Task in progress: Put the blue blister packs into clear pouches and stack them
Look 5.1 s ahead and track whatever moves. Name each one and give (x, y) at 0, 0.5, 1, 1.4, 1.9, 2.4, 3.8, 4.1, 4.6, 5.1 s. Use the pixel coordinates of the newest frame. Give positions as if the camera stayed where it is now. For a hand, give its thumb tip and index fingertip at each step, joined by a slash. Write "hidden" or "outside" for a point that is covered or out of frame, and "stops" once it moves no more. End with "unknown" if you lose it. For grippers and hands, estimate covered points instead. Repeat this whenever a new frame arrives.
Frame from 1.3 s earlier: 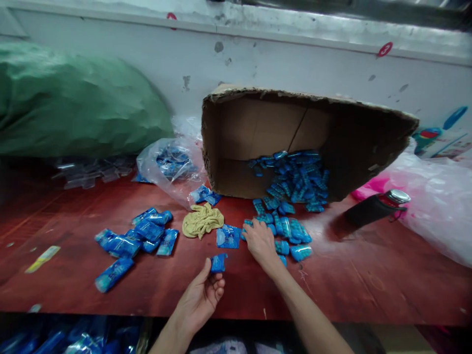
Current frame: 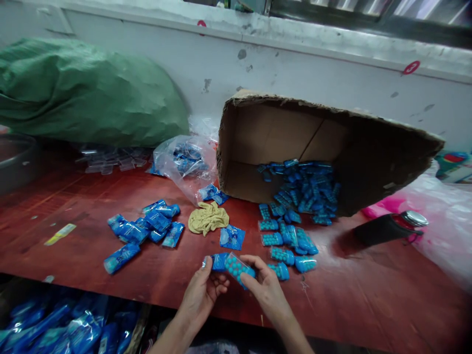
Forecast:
clear pack of blue candies: (239, 269) (240, 276) (231, 274) (233, 270) (230, 276) (232, 274) (153, 263) stops
blue printed sleeve pouch: (219, 263) (217, 264) (219, 260) (226, 263) (226, 270) (231, 273) (153, 263) stops
left hand: (215, 258)/(221, 267) (219, 260)/(221, 265) (225, 261)/(227, 263) (231, 267)/(235, 264) (228, 265)/(235, 262) (232, 273)/(240, 267) (206, 241)/(206, 239) (210, 253)/(213, 250) (156, 267)/(153, 255) (143, 260)/(140, 253)
right hand: (241, 273)/(239, 260) (242, 277)/(238, 265) (239, 282)/(233, 263) (240, 278)/(238, 257) (234, 292)/(239, 257) (239, 288)/(240, 255) (218, 218)/(216, 217) (225, 224)/(222, 220) (192, 256)/(194, 253) (151, 273)/(151, 267)

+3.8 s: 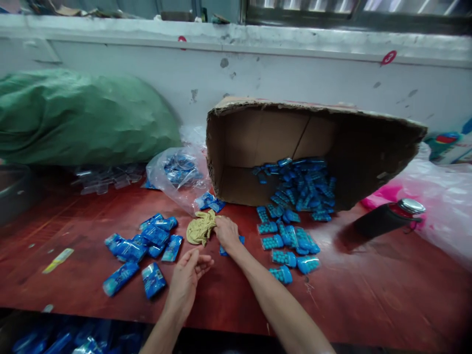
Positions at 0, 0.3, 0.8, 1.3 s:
left hand: (204, 252)/(205, 249) (210, 263)/(213, 260) (155, 284)/(152, 272) (143, 278)/(141, 270)
right hand: (216, 226)/(215, 225) (223, 232)/(221, 228) (192, 269)/(194, 265) (152, 290)/(152, 284)

